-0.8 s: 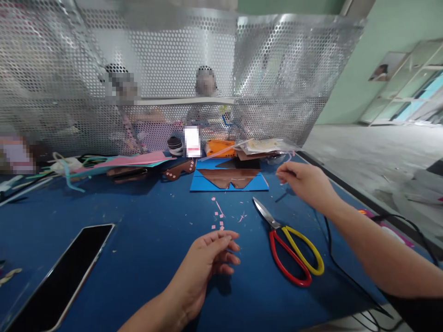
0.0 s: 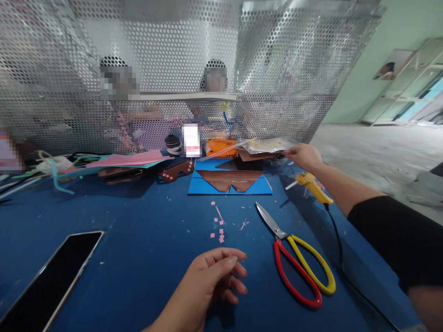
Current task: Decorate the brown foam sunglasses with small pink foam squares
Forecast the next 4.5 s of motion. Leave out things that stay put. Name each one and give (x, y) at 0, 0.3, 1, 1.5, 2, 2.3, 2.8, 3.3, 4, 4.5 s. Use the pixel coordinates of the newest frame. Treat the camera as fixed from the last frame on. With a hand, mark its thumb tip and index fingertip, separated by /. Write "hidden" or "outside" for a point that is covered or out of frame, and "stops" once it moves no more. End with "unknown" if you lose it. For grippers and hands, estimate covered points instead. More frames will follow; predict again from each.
bunch of small pink foam squares: (219, 231) (219, 231) (219, 231) (219, 231) (205, 234) stops
left hand: (241, 255)/(244, 257) (241, 254)/(244, 257) (197, 225)/(208, 227) (173, 292)/(179, 276) (182, 302)/(189, 288) (186, 303)/(192, 290) (189, 305)/(194, 294) stops
right hand: (286, 157)/(288, 153) (284, 157)/(285, 152) (281, 162)/(274, 157) (228, 295)/(222, 246) (214, 263)/(216, 226) (211, 263)/(216, 224) (213, 278)/(219, 233) (204, 249)/(212, 215) (204, 232)/(210, 207) (206, 251)/(209, 224)

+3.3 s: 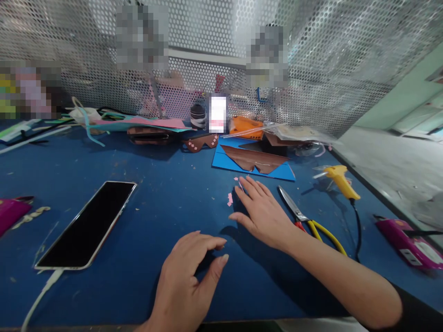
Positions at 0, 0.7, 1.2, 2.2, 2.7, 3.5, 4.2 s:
right hand: (228, 213)/(234, 187) (228, 199)/(233, 180) (230, 215)/(230, 194) (219, 222)/(227, 193) (226, 239)/(231, 208) (271, 157)/(271, 152) unknown

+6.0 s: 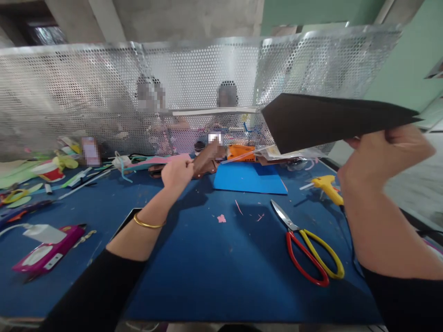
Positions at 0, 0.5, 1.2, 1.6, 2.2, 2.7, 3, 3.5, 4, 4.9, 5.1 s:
bunch of small pink foam squares: (221, 219) (221, 219) (221, 219) (221, 219) (221, 219) (221, 219) (222, 218) (231, 222) (229, 223) stops
brown foam offcut: (206, 159) (182, 151) (189, 158) stops
black angular sheet: (318, 121) (297, 159) (263, 219) (257, 243) (258, 268) (253, 264) (248, 263) (240, 267) (238, 266) (232, 264) (231, 262)
left hand: (190, 165)/(192, 167) (185, 149)/(176, 146) (250, 203)/(245, 207) (238, 212)/(240, 222) (220, 228)/(219, 217) (225, 234)/(222, 215) (226, 235)/(222, 215) (231, 238)/(224, 216) (225, 228)/(223, 213) (215, 228)/(226, 220) (214, 228)/(226, 220)

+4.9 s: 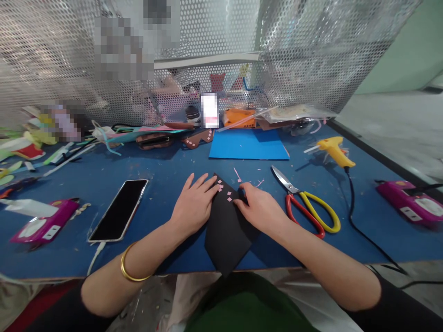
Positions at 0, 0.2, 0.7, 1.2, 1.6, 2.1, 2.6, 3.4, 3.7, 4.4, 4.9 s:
bunch of small pink foam squares: (224, 190) (223, 189) (222, 189) (222, 190) (222, 190) (222, 190) (222, 190) (221, 192) (220, 193) (220, 196) (217, 197)
left hand: (211, 195)/(222, 187) (210, 196)/(222, 188) (215, 186)/(217, 189) (210, 182)/(211, 186) (212, 214)/(218, 201) (227, 240)/(226, 213) (227, 239)/(226, 214) (229, 239)/(226, 213) (228, 240)/(227, 214) (228, 240)/(226, 213) (214, 231)/(215, 209)
right hand: (237, 199)/(239, 190) (238, 199)/(239, 191) (238, 199)/(240, 193) (238, 198)/(240, 193) (242, 196)/(241, 197) (241, 181)/(239, 180) (242, 178)/(241, 181) (233, 188)/(214, 178) (234, 190)/(215, 180) (239, 197)/(221, 188) (241, 269)/(242, 211)

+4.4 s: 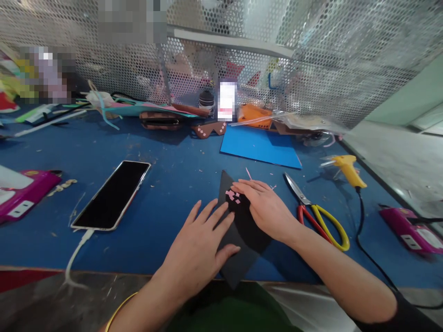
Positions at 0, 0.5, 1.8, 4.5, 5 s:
bunch of small pink foam squares: (233, 196) (190, 150) stops
black angular sheet: (242, 229) (239, 229) (185, 167) stops
blue sheet: (260, 147) (260, 147) (260, 147) (433, 40) outside
left hand: (238, 244)/(236, 214) (226, 233)/(228, 209) (181, 236)/(193, 232) unknown
right hand: (253, 199)/(233, 186) (248, 277)/(255, 215) (241, 158)/(245, 151) outside outside

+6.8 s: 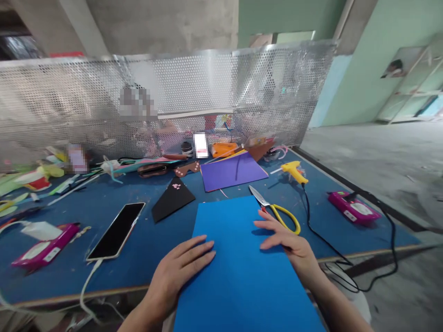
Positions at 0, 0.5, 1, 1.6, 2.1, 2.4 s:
scissors with red and yellow handles: (267, 206) (268, 205) (273, 207) (265, 192) stops
blue sheet: (239, 263) (236, 256) (233, 250) (232, 252) stops
right hand: (268, 248)/(262, 243) (280, 223)/(280, 214) (283, 224)/(284, 220) (282, 217)/(272, 207) (261, 252)/(248, 244) (267, 254)/(255, 243)

